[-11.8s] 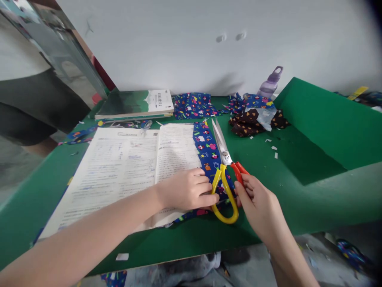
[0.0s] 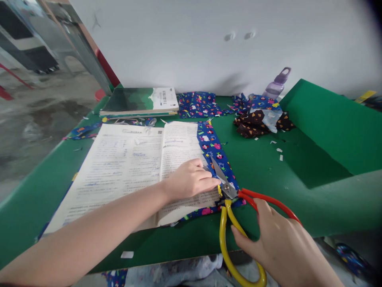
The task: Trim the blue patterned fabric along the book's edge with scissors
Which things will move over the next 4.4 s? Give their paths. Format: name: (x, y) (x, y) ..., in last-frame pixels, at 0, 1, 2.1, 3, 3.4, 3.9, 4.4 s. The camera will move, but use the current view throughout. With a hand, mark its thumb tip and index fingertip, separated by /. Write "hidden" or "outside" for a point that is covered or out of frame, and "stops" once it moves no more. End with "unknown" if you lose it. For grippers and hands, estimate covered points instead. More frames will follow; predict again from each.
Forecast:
large scissors with red and yellow handles: (232, 195) (231, 194) (230, 193) (231, 190) (231, 189) (229, 191) (234, 188)
left hand: (217, 186)/(219, 183) (216, 184)/(217, 183) (216, 184)/(217, 181) (216, 185)/(218, 181) (216, 185)/(218, 182) (213, 174)/(215, 175) (211, 171)/(214, 172)
right hand: (240, 222)/(254, 210) (239, 221)/(253, 220) (240, 221)/(251, 215) (238, 217)/(249, 207) (240, 215)/(249, 209) (244, 214)/(246, 218) (246, 214)/(250, 210)

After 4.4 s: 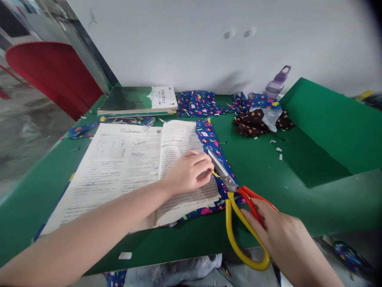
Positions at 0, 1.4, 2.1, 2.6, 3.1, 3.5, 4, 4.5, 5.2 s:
large scissors with red and yellow handles: (233, 187) (259, 180) (228, 160) (229, 160) (235, 160) (239, 161) (246, 178) (230, 175) (222, 166)
left hand: (210, 171)/(212, 172) (203, 163)/(209, 149) (219, 188)/(223, 191) (217, 186)/(222, 191) (222, 205)/(230, 191) (217, 184)/(225, 174) (202, 159)/(197, 163) (205, 158)/(198, 167) (209, 162)/(198, 172)
right hand: (246, 214)/(250, 210) (269, 203)/(275, 200) (238, 180)/(240, 177) (249, 176)/(250, 173) (237, 186)/(251, 173) (242, 188)/(255, 168) (252, 205)/(266, 182) (240, 200)/(253, 180) (228, 187)/(241, 173)

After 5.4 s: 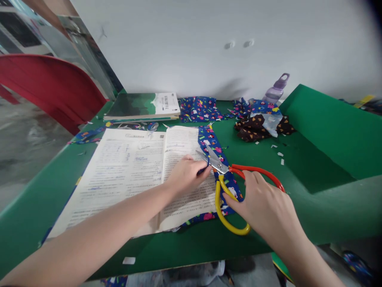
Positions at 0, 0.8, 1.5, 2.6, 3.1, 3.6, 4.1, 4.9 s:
large scissors with red and yellow handles: (224, 171) (222, 172) (221, 171) (220, 170) (221, 171) (222, 173) (230, 167) (209, 146)
left hand: (212, 168)/(200, 177) (210, 166)/(199, 177) (210, 167)/(199, 178) (210, 167)/(199, 178) (202, 165)/(208, 164) (201, 166)/(209, 166) (207, 163)/(210, 163) (213, 167)/(212, 173)
right hand: (230, 191)/(243, 178) (228, 191)/(243, 190) (227, 190)/(240, 192) (229, 190)/(238, 193) (230, 187)/(237, 194) (238, 189)/(242, 197) (246, 184)/(245, 185) (224, 157)/(226, 158)

